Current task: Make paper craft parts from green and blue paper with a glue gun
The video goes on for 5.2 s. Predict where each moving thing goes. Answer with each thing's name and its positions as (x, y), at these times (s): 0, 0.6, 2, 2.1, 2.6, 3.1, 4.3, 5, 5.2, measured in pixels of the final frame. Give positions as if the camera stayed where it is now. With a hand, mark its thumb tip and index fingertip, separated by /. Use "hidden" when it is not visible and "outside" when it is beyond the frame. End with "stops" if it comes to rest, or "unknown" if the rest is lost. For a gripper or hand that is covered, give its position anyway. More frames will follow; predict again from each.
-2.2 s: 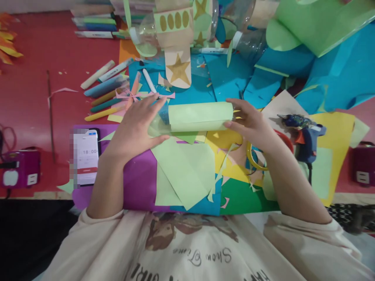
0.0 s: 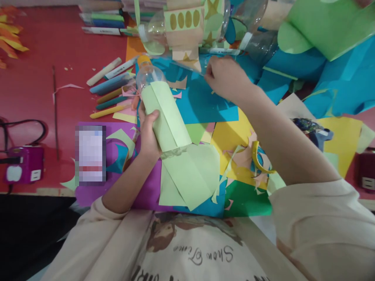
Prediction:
plastic bottle wrapped in green paper: (163, 109) (154, 93) stops
clear glue stick: (187, 67) (229, 123) (176, 150) (173, 152) (171, 153) (172, 153) (172, 155) (172, 160) (172, 160)
blue glue gun: (316, 135) (316, 135) (356, 148) (327, 143) (269, 149) (264, 148) (263, 144) (245, 139) (244, 139)
left hand: (155, 109)/(152, 95) (149, 109)/(145, 94) (197, 136)/(202, 133) (195, 139)/(200, 137) (200, 145)/(202, 141) (200, 146)/(203, 143) (201, 141)/(207, 144) (208, 149)/(210, 146) (208, 150)/(210, 147)
right hand: (210, 76)/(213, 75) (242, 153)/(238, 136) (312, 155)/(322, 156) (296, 158)/(300, 152) (261, 156)/(251, 170) (257, 155)/(255, 173) (249, 157)/(249, 146) (226, 156)/(245, 148) (225, 157)/(243, 148)

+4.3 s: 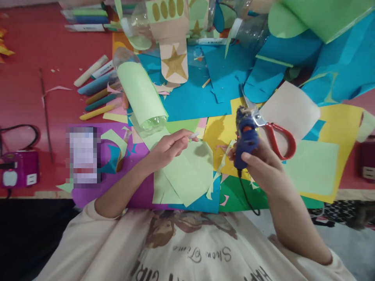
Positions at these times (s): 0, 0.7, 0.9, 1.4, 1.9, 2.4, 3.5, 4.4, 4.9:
plastic bottle wrapped in green paper: (139, 91) (139, 91) (139, 91) (139, 91) (139, 91) (139, 91) (139, 91) (140, 91) (171, 105)
clear glue stick: (161, 154) (162, 158) (162, 158) (159, 158) (167, 159) (162, 161) (156, 165) (255, 142) (338, 123)
blue glue gun: (247, 139) (230, 135) (229, 135) (227, 137) (225, 140) (224, 143) (221, 145) (362, 124) (268, 127)
left hand: (189, 139)/(198, 141) (198, 146)/(201, 143) (198, 147)/(201, 144) (196, 147)/(200, 146) (197, 152)/(194, 150) (195, 151)/(191, 157) (193, 152)/(191, 154) (141, 104)/(111, 73) (174, 123)/(160, 90)
right hand: (239, 153)/(240, 141) (217, 153)/(236, 143) (215, 153)/(235, 143) (213, 158)/(231, 146) (211, 161)/(230, 149) (212, 163)/(229, 153) (211, 164)/(225, 149) (344, 120)/(331, 132) (249, 140)/(247, 145)

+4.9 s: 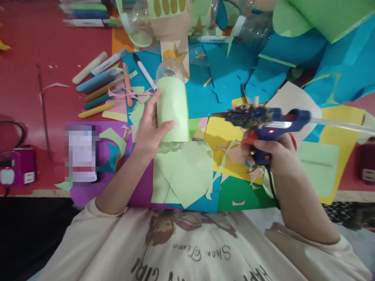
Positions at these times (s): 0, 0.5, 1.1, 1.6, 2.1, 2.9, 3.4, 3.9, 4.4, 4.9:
plastic bottle wrapped in green paper: (172, 105) (175, 103) (174, 103) (173, 103) (179, 101) (177, 101) (177, 100) (181, 101) (205, 94) (203, 68)
clear glue stick: (345, 126) (311, 140) (329, 134) (338, 131) (345, 129) stops
blue glue gun: (271, 128) (238, 143) (264, 133) (339, 132) (317, 131) stops
light green paper strip: (179, 170) (179, 170) (179, 170) (179, 170) (179, 170) (179, 170) (179, 170) (179, 170) (171, 156) (173, 157)
left hand: (175, 122)/(161, 89) (180, 127)/(172, 94) (177, 127)/(168, 93) (174, 126)/(165, 94) (176, 120)/(170, 92) (175, 122)/(168, 94) (174, 122)/(167, 94) unknown
right hand: (251, 141)/(249, 146) (222, 151)/(232, 160) (242, 143)/(249, 152) (317, 142)/(320, 138) (255, 137)/(251, 137) (206, 144)/(191, 137) (210, 146)/(205, 150) (196, 142)/(200, 127) (239, 115)/(238, 103) (240, 114)/(254, 88)

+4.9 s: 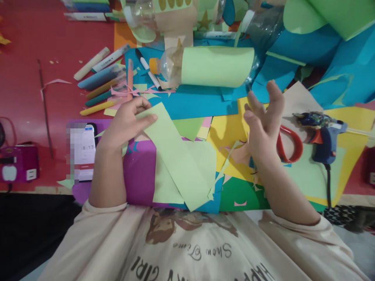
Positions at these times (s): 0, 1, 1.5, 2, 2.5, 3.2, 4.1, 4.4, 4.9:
light green paper strip: (175, 156) (194, 141) (192, 142) (205, 135) (198, 152) (199, 154) stops
left hand: (159, 117)/(150, 115) (194, 90)/(186, 88) (190, 92)/(191, 94) (204, 102)/(209, 110) (206, 137)/(206, 118) (193, 133)/(196, 125) (196, 132)/(202, 127) (195, 132)/(203, 122) (196, 132)/(203, 128)
right hand: (246, 114)/(262, 87) (208, 148)/(190, 140) (199, 176)/(200, 178) (202, 146)/(216, 152) (208, 131)/(210, 126) (206, 131)/(208, 127) stops

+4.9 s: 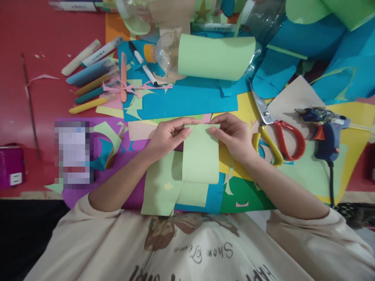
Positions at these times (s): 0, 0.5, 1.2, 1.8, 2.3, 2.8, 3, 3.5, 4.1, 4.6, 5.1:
light green paper strip: (201, 155) (199, 156) (199, 134) (210, 107) (212, 107) (213, 105) (208, 101) (210, 98) stops
left hand: (195, 130)/(202, 126) (196, 131)/(203, 129) (196, 139)/(195, 103) (178, 112)/(171, 93) (192, 129)/(184, 99) (185, 120)/(174, 100) (175, 111)/(161, 100) (176, 110)/(175, 107) (176, 113)/(173, 100) (179, 114)/(181, 106) (183, 123)/(180, 91)
right hand: (207, 128)/(209, 127) (205, 128)/(207, 130) (217, 111)/(218, 122) (245, 98)/(239, 110) (247, 96)/(240, 110) (247, 95)/(241, 108) (243, 99)/(238, 112) (242, 97)/(239, 110) stops

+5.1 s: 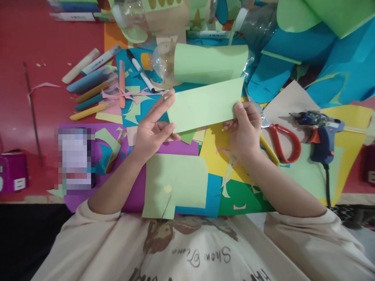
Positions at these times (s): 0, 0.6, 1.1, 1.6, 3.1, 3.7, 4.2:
light green paper strip: (204, 105) (207, 106) (199, 122) (202, 132) (197, 138) stops
left hand: (180, 130)/(176, 99) (183, 139)/(179, 97) (143, 115)/(152, 96) (177, 140)/(192, 135) (205, 175)/(220, 161) (205, 193)/(226, 171) (205, 191)/(224, 173)
right hand: (236, 102)/(234, 114) (240, 101)/(237, 114) (221, 109)/(223, 119) (208, 107)/(215, 114) (202, 117)/(201, 122) (200, 114)/(201, 114) (140, 90)/(135, 77)

